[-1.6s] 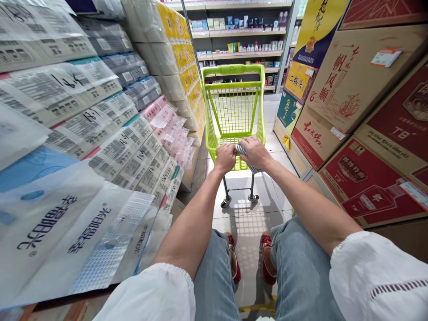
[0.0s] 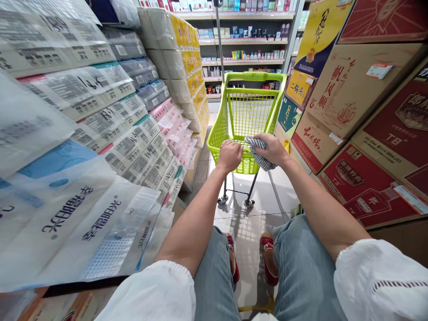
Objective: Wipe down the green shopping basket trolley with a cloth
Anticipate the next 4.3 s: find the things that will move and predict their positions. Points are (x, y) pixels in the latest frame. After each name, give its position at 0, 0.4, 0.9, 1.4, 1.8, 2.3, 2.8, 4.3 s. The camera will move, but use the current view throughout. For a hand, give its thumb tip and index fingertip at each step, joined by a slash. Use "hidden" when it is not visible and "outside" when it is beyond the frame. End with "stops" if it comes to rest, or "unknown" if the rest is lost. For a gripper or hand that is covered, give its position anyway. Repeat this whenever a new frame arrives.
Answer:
striped cloth: (259, 152) (257, 154) (250, 150) (254, 149) (250, 154) (249, 163) (247, 163) (255, 151)
right hand: (256, 148)/(251, 140) (258, 157)/(250, 149) (254, 153)/(244, 149) (253, 150)/(248, 143) (249, 160)/(249, 151) (248, 168)/(246, 162) (248, 170)/(244, 166) (249, 146)/(244, 141)

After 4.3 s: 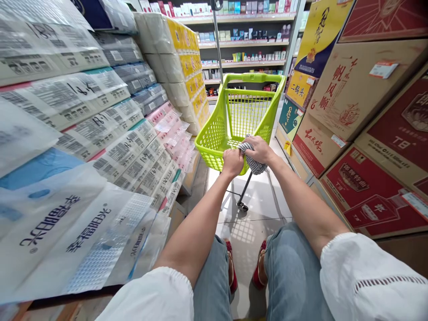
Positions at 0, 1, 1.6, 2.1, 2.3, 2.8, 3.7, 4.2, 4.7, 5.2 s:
green shopping basket trolley: (241, 123) (254, 129) (267, 129) (266, 129) (264, 127) (261, 127) (270, 129) (273, 131) stops
striped cloth: (251, 156) (231, 158) (232, 156) (231, 156) (236, 154) (231, 157) (236, 150) (229, 153) (226, 157) (227, 166)
left hand: (242, 152)/(242, 159) (223, 154)/(225, 159) (224, 153)/(226, 158) (225, 151)/(226, 157) (223, 151)/(224, 157) (224, 152)/(227, 156) (225, 149)/(228, 151) (222, 151)/(226, 154) stops
right hand: (246, 151)/(241, 146) (229, 158)/(224, 148) (229, 158)/(226, 147) (230, 156)/(229, 144) (235, 154)/(232, 143) (229, 156)/(227, 146) (237, 155)/(232, 145) (227, 161)/(225, 152) (226, 157)/(225, 151) (226, 173)/(223, 170)

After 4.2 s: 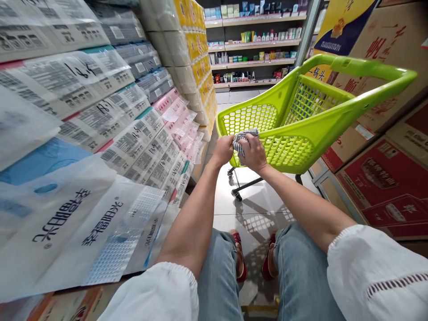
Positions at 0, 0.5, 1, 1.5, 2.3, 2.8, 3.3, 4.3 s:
green shopping basket trolley: (294, 119) (292, 121) (293, 120) (292, 119) (291, 117) (292, 116) (291, 116) (284, 116)
striped cloth: (241, 144) (238, 148) (238, 158) (243, 151) (250, 157) (250, 142) (254, 140) (253, 129)
left hand: (234, 142)/(239, 144) (234, 140)/(238, 144) (236, 138)/(235, 145) (235, 137)/(234, 146) (242, 135)/(244, 139) (241, 135)/(244, 137) (246, 150)/(248, 147) (242, 145)/(241, 145)
right hand: (239, 153)/(237, 142) (239, 149)/(237, 142) (237, 165)/(235, 163) (243, 157)/(241, 152) (250, 162)/(247, 157) (249, 148)/(247, 141) (254, 145)/(253, 136) (251, 136)/(251, 128)

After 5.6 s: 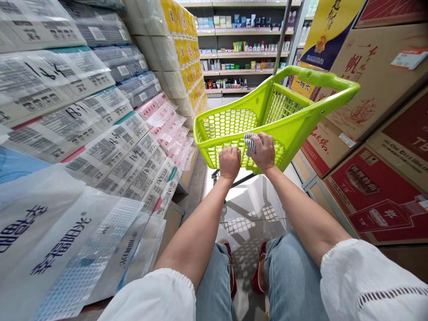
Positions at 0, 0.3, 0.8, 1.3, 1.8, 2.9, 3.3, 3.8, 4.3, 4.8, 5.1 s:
striped cloth: (251, 143) (249, 140) (248, 155) (248, 152) (255, 131) (258, 151) (262, 135) (258, 155) (258, 150) (267, 133) (265, 148)
left hand: (239, 153)/(237, 151) (242, 150)/(242, 152) (242, 147)/(241, 149) (241, 148)/(240, 150) (243, 148)/(240, 149) (251, 148)/(252, 148) (251, 147)/(252, 149) (251, 147)/(252, 147) (251, 147)/(253, 148) (259, 147)/(259, 144) (258, 143)/(259, 143)
right hand: (250, 147)/(251, 139) (248, 149)/(246, 141) (250, 158)/(246, 153) (248, 157)/(244, 153) (254, 136)/(253, 128) (258, 158)/(254, 152) (262, 140)/(261, 133) (259, 161)/(255, 156) (259, 156)/(256, 151) (267, 136)/(267, 129) (264, 156)/(261, 151)

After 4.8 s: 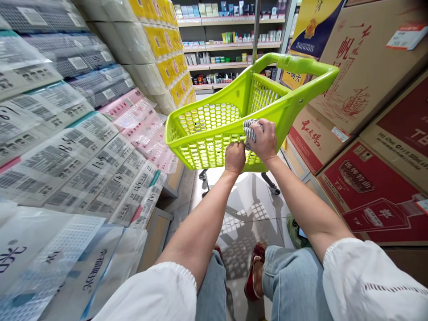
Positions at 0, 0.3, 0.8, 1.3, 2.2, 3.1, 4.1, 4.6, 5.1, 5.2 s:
striped cloth: (250, 132) (251, 148) (253, 128) (255, 130) (257, 139) (258, 150) (278, 110) (276, 122) (273, 125) (271, 125)
left hand: (242, 147)/(243, 144) (242, 144)/(244, 142) (242, 143)/(243, 143) (241, 143)/(242, 142) (246, 145)/(248, 144) (248, 144)/(248, 146) (254, 114)/(254, 120) (256, 117)/(257, 122) (238, 118)/(237, 127) (238, 121)/(236, 132)
right hand: (250, 136)/(250, 128) (250, 157)/(247, 152) (252, 133)/(252, 125) (256, 135)/(256, 126) (256, 145)/(255, 138) (257, 157)/(254, 150) (269, 117)/(276, 109) (268, 128)/(273, 120) (270, 131)/(273, 122) (266, 130)/(269, 122)

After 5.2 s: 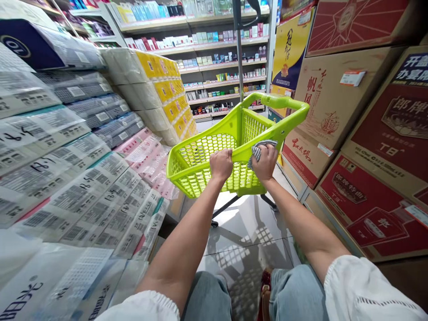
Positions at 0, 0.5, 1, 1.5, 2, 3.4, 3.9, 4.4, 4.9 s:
green shopping basket trolley: (233, 149) (234, 149) (234, 149) (231, 154) (227, 159) (230, 167) (232, 165) (232, 164) (235, 164)
striped cloth: (260, 150) (263, 150) (255, 144) (241, 157) (237, 165) (242, 173) (226, 183) (219, 183) (215, 183)
left hand: (231, 150)/(231, 158) (233, 150)/(233, 157) (234, 151)/(232, 159) (232, 154)/(231, 162) (232, 160)/(233, 166) (209, 176)/(213, 182) (210, 173)/(213, 181) (210, 173)/(214, 180) (212, 177)/(215, 178)
right hand: (256, 155)/(258, 147) (258, 153)/(262, 146) (253, 149)/(255, 139) (237, 154)/(239, 148) (233, 159)/(239, 155) (236, 166)/(239, 159) (223, 174)/(223, 169) (214, 176)/(216, 171) (209, 177)/(213, 172)

